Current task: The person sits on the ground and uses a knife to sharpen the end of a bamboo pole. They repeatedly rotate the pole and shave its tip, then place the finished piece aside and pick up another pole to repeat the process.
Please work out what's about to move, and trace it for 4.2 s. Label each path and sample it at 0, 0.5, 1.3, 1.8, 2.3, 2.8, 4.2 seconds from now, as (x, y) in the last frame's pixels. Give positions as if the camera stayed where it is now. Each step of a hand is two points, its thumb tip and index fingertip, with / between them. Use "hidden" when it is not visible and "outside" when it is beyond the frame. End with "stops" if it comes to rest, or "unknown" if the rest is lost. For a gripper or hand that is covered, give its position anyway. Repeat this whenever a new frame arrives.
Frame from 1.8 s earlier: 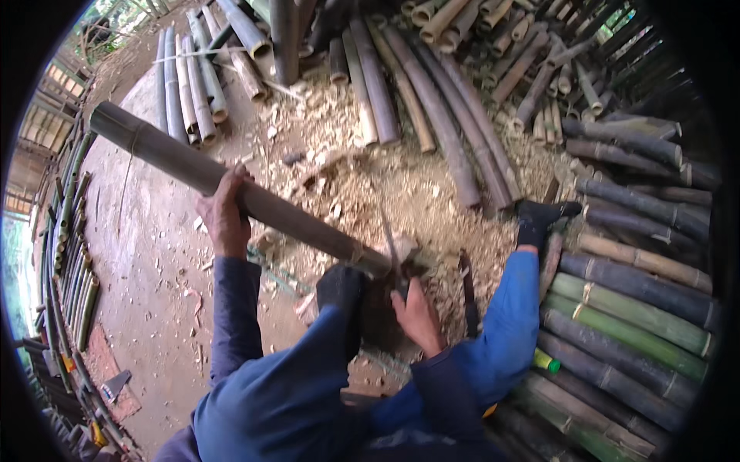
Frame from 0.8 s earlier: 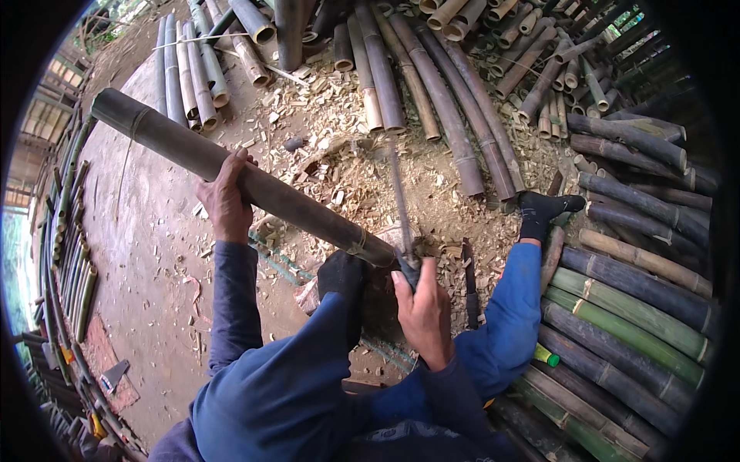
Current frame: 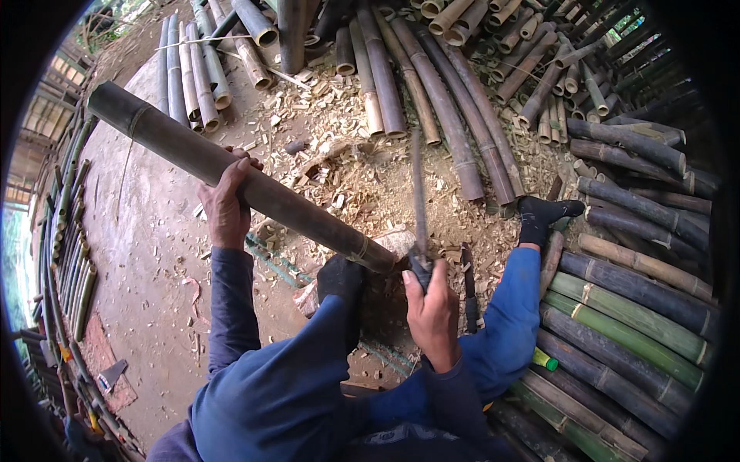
long-bladed knife: (420, 219) (424, 230) (426, 226) (401, 245) (401, 251) (396, 241) (394, 253)
dark brown bamboo pole: (246, 181) (243, 193) (243, 189) (254, 171) (258, 120) (254, 108) (254, 108)
dark brown bamboo pole with middle node: (383, 74) (383, 74) (383, 74) (383, 74) (383, 74) (383, 74) (312, 198)
left hand: (243, 162)/(231, 150) (234, 163)/(222, 164) (236, 166)/(228, 157) (312, 206)/(291, 187) (282, 131)/(248, 127) (314, 311)/(313, 289) (301, 163)/(313, 167)
right hand: (407, 284)/(422, 276) (404, 289)/(419, 281) (410, 285)/(425, 280) (395, 286)/(407, 280) (394, 287)/(409, 278) (389, 282)/(409, 273) (395, 339)/(408, 296)

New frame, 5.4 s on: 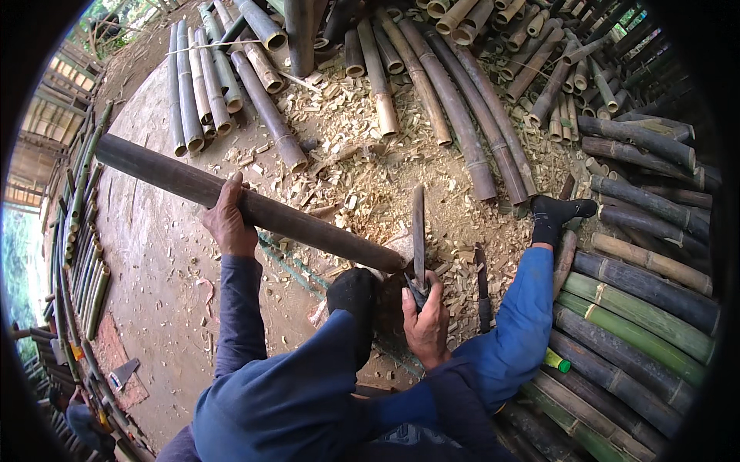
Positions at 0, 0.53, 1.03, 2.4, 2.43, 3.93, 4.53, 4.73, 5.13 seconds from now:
long-bladed knife: (419, 248) (398, 247) (402, 237) (398, 250) (403, 250) (433, 246) (404, 256) (418, 239) (421, 237)
dark brown bamboo pole with middle node: (249, 208) (255, 197) (256, 192) (250, 195) stops
left hand: (235, 175)/(229, 180) (243, 164)/(238, 168) (248, 164)/(242, 164) (249, 161)/(234, 167) (249, 162)/(234, 168) (247, 166)/(236, 167) (243, 176)/(232, 165) (237, 171)/(228, 173) (241, 175)/(230, 168)
right hand: (407, 287)/(425, 271) (402, 288)/(415, 280) (400, 284)/(414, 281) (401, 292)/(416, 285) (402, 291)/(418, 285) (412, 287)/(427, 286) (405, 288)/(421, 286) (409, 296)/(425, 293) (412, 291)/(429, 284)

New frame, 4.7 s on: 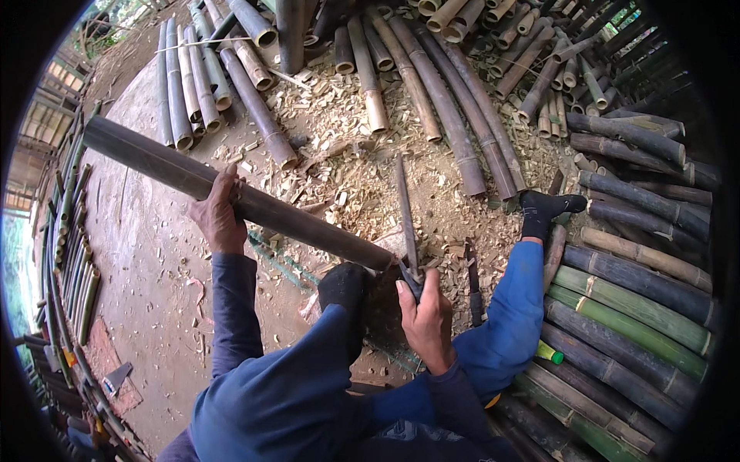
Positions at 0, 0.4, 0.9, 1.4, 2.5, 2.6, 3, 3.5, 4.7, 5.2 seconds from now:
long-bladed knife: (409, 234) (413, 232) (416, 247) (420, 249) (407, 232) (428, 227) (415, 232) (427, 227) (419, 266) (419, 263)
dark brown bamboo pole with middle node: (239, 199) (239, 195) (240, 194) (238, 201) (245, 193) (244, 196) (238, 208) (238, 207) (148, 169) (247, 201)
left hand: (228, 168)/(218, 170) (232, 172)/(221, 165) (237, 179)/(226, 159) (228, 175)/(222, 171) (243, 174)/(225, 157) (242, 177)/(225, 157) (222, 180)/(212, 179) (230, 191)/(217, 176) (166, 179)/(159, 168) (220, 167)/(225, 167)
right hand: (402, 291)/(417, 287) (405, 286)/(420, 279) (398, 290)/(414, 282) (397, 285)/(411, 280) (403, 283)/(418, 281) (407, 284)/(422, 282) (408, 290)/(422, 283) (410, 287)/(424, 286) (420, 291)/(401, 289) (405, 298)/(410, 291)

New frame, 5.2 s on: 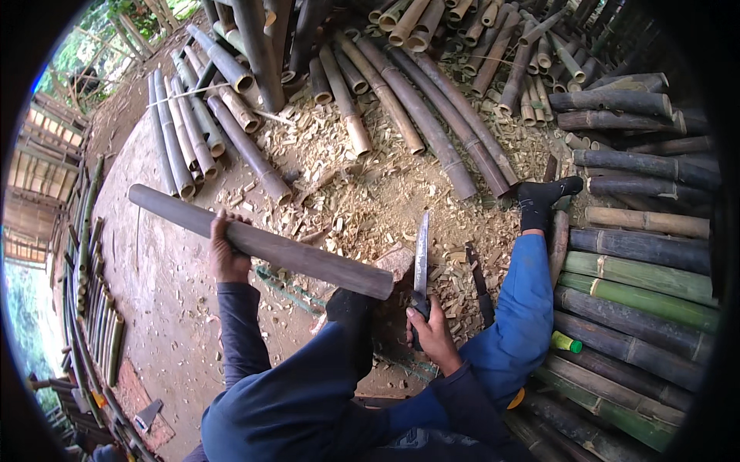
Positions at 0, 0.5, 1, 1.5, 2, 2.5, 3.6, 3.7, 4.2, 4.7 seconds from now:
long-bladed knife: (420, 275) (412, 266) (397, 267) (389, 255) (405, 247) (412, 266) (400, 249) (421, 266) (395, 260) (398, 264)
left hand: (220, 212)/(224, 211) (247, 220)/(239, 225) (249, 215)/(245, 215) (251, 214)/(243, 205) (238, 204)/(230, 209) (246, 204)/(237, 204) (243, 201)/(231, 205) (243, 201)/(232, 204) (245, 209)/(234, 199) (236, 213)/(229, 205)
right hand: (409, 311)/(415, 303) (404, 306)/(418, 292) (400, 302)/(414, 299) stops

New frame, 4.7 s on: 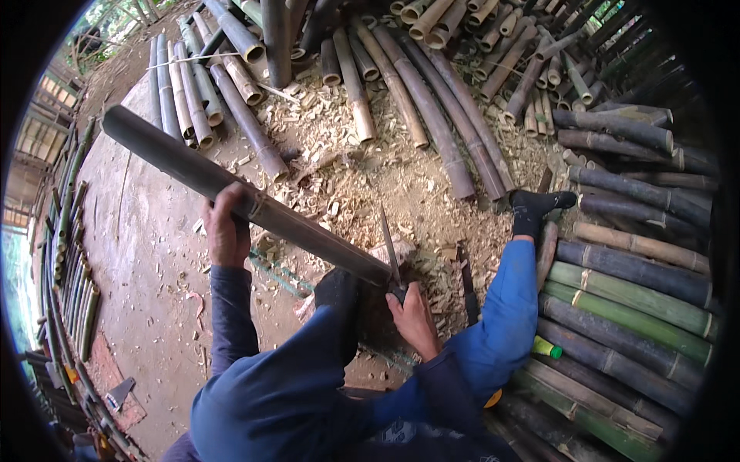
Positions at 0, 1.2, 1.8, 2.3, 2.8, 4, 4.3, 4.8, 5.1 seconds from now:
long-bladed knife: (392, 254) (385, 248) (399, 243) (412, 227) (417, 252) (422, 233) (398, 243) (404, 240) (395, 261)
left hand: (235, 185)/(227, 176) (243, 173)/(237, 167) (222, 181)/(217, 180) (231, 178)/(228, 175) (237, 185)/(228, 169) (233, 191)/(219, 176) (225, 185)/(219, 179) (236, 196)/(221, 178) (237, 207)/(223, 182)
right hand: (391, 290)/(408, 287) (390, 287)/(408, 288) (400, 296)/(415, 291) (398, 287)/(413, 280) (398, 289)/(412, 280) (406, 293)/(419, 287) (399, 287)/(414, 288) stops

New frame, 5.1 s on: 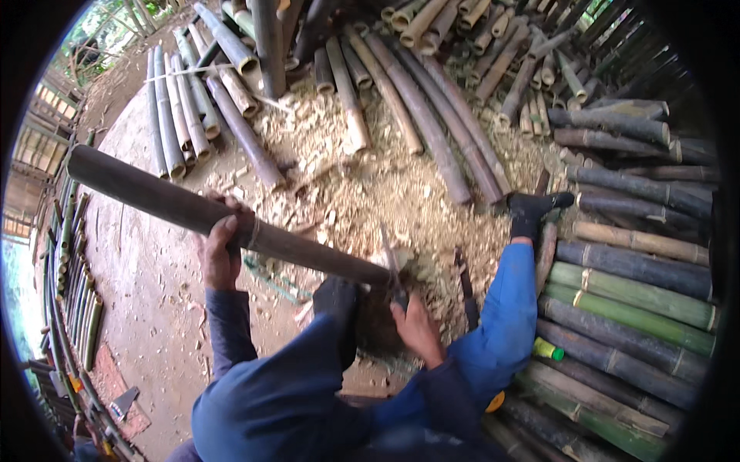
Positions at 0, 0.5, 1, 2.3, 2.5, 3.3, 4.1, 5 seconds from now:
dark brown bamboo pole with middle node: (237, 228) (255, 196) (250, 158) (231, 139) stops
pale brown bamboo pole: (474, 122) (474, 122) (474, 122) (474, 122) (474, 122) (464, 120) (293, 215) (238, 235)
left hand: (233, 220)/(219, 195) (314, 244)/(299, 213) (276, 174)/(252, 176) (361, 307)/(356, 295) (359, 312)/(355, 297) (358, 309)/(355, 298) (267, 167)/(275, 172) (224, 211)/(227, 214)
right hand: (394, 296)/(411, 293) (393, 302)/(405, 297) (395, 301)/(406, 300) (442, 183)/(460, 171) (448, 178)/(469, 168) (491, 187)/(503, 166) (428, 275)/(439, 267) (404, 300)/(417, 292)

